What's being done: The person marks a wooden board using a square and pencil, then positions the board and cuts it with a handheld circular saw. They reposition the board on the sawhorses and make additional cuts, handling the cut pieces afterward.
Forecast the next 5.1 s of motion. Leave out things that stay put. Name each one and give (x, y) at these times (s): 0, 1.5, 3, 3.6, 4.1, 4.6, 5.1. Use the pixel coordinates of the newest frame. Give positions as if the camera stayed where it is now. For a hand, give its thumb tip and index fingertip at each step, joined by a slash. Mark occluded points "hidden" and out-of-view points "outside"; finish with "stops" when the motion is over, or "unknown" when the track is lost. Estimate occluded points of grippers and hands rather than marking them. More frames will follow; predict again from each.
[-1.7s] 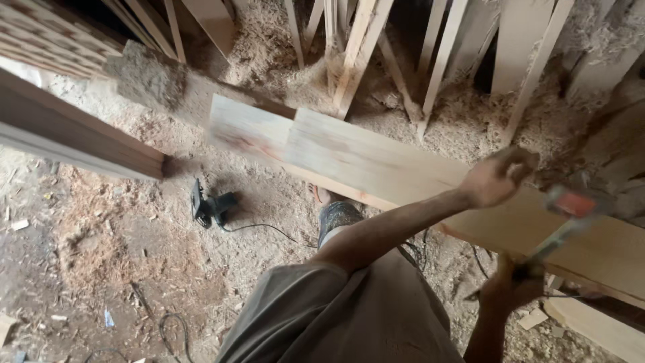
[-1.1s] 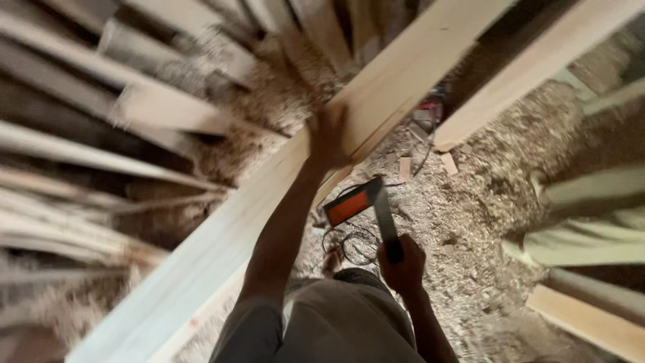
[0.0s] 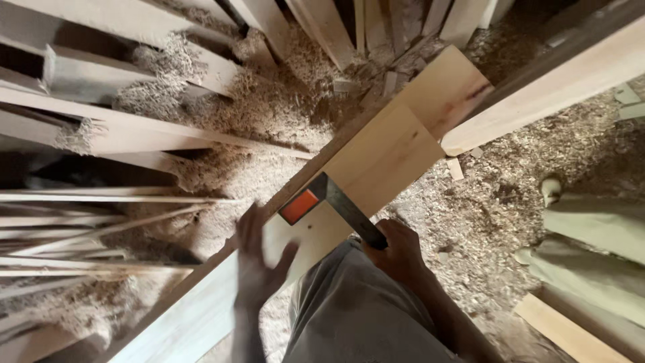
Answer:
metal try square with orange handle: (338, 202) (391, 124) (393, 123) (395, 129) (398, 128) (400, 124) (405, 133)
black pencil: hidden (454, 125) (468, 169) (445, 86) (455, 101) (468, 152) (441, 58)
left hand: (295, 249)/(261, 216) (376, 129)/(354, 110) (371, 122)/(355, 107) (374, 126)/(357, 108) (374, 135)/(360, 108) (371, 126)/(360, 104) (373, 131)/(361, 111)
right hand: (366, 239)/(377, 235) (448, 119)/(442, 123) (449, 161)/(446, 161) (436, 79)/(427, 75) (445, 97)/(436, 94) (443, 144)/(438, 142) (420, 54)/(411, 53)

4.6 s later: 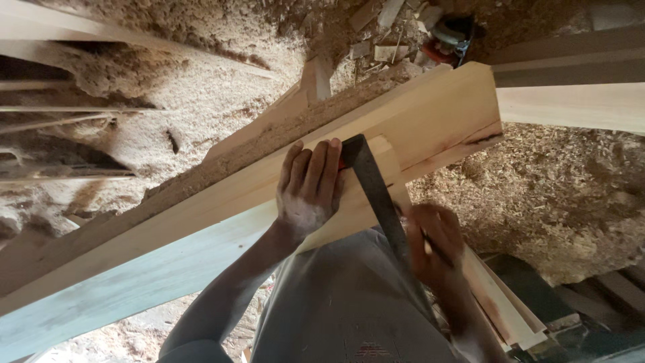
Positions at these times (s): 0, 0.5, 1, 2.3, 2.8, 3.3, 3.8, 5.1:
metal try square with orange handle: (375, 188) (378, 192) (323, 147) (447, 108) (451, 110) (453, 107) (451, 105) (451, 102)
black pencil: (433, 245) (456, 185) (493, 233) (457, 157) (465, 149) (468, 147) (469, 145) hidden
left hand: (340, 169)/(334, 141) (341, 176)/(333, 148) (372, 195)/(366, 195) (428, 190)/(459, 157) (433, 189)/(462, 160) (434, 190)/(463, 160) (435, 188)/(460, 158) (439, 191)/(458, 150)
right hand: (413, 218)/(409, 213) (433, 170)/(423, 155) (485, 220)/(472, 215) (446, 157)/(434, 152) (449, 152)/(439, 149) (451, 152)/(439, 154) (451, 151)/(439, 152) (490, 88)/(484, 92)

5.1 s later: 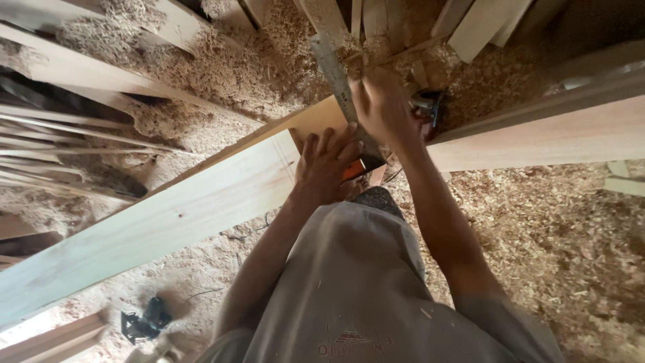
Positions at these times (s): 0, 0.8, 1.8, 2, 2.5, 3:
black pencil: hidden (385, 159) (389, 155) (390, 154) (392, 153) (411, 95)
right hand: (356, 85)/(363, 94) (365, 160)/(362, 163) (369, 155)/(368, 166) (369, 155)/(366, 164) (371, 156)/(368, 166) (390, 90)/(386, 93)

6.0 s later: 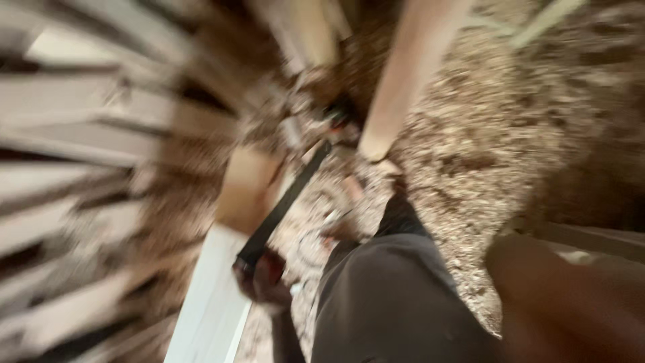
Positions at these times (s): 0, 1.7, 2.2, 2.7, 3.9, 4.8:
metal try square with orange handle: (277, 216) outside outside hidden hidden hidden
long pale wooden board: (207, 318) (207, 318) (207, 318) (207, 318) (207, 318) outside
right hand: outside outside outside (456, 90)/(458, 90) (332, 331)/(322, 323) outside

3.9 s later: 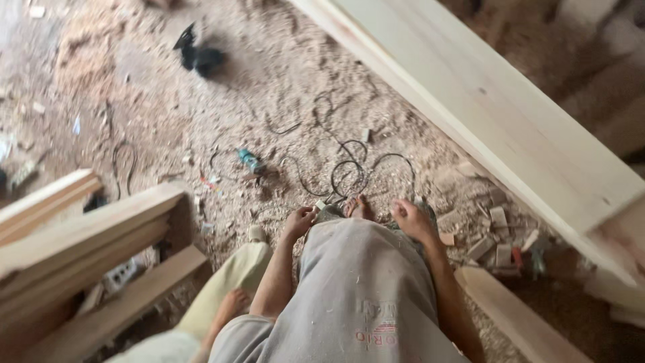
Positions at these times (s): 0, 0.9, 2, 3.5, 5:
long pale wooden board: (464, 71) (365, 14) outside outside outside
black handheld circular saw: (199, 54) (199, 54) (192, 43) (234, 26) (301, 142)
left hand: (319, 209)/(315, 205) (232, 106)/(235, 108) (167, 24)/(178, 34) (209, 17)/(201, 19) outside
right hand: (390, 210)/(394, 198) outside outside (204, 80)/(213, 84) (263, 76)/(269, 84)

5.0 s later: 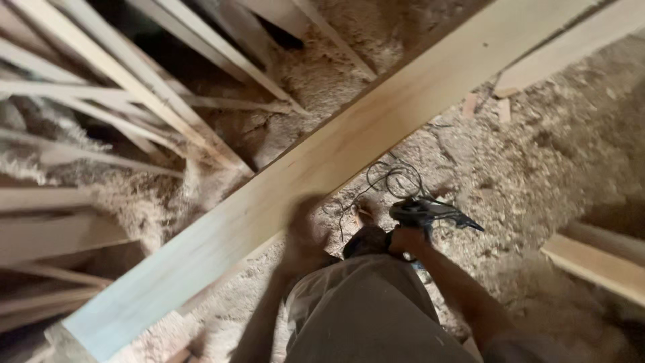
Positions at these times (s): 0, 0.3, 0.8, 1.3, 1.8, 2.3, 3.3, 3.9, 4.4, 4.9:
long pale wooden board: (328, 161) (329, 155) (356, 135) (411, 105) (368, 129) (335, 159) stops
black handheld circular saw: (426, 215) (440, 266) (456, 263) (524, 196) (391, 224) (270, 297) (274, 294) (271, 290) (270, 290) (267, 286)
left hand: (335, 238)/(326, 204) (215, 275)/(196, 221) (281, 245)/(266, 185) (331, 187)/(309, 155) (176, 259)/(157, 258) (203, 272)/(191, 247) (207, 283)/(198, 252) (213, 278)/(204, 249) (209, 277)/(202, 250) (203, 274)/(194, 246)
right hand: (381, 243)/(387, 238) (393, 265)/(398, 261) (422, 258)/(427, 255) (522, 220)/(533, 205) (416, 278)/(423, 243) (304, 334)/(304, 329) (302, 330)/(304, 318) (299, 327)/(298, 316) (299, 326)/(298, 315) (297, 322)/(297, 311)

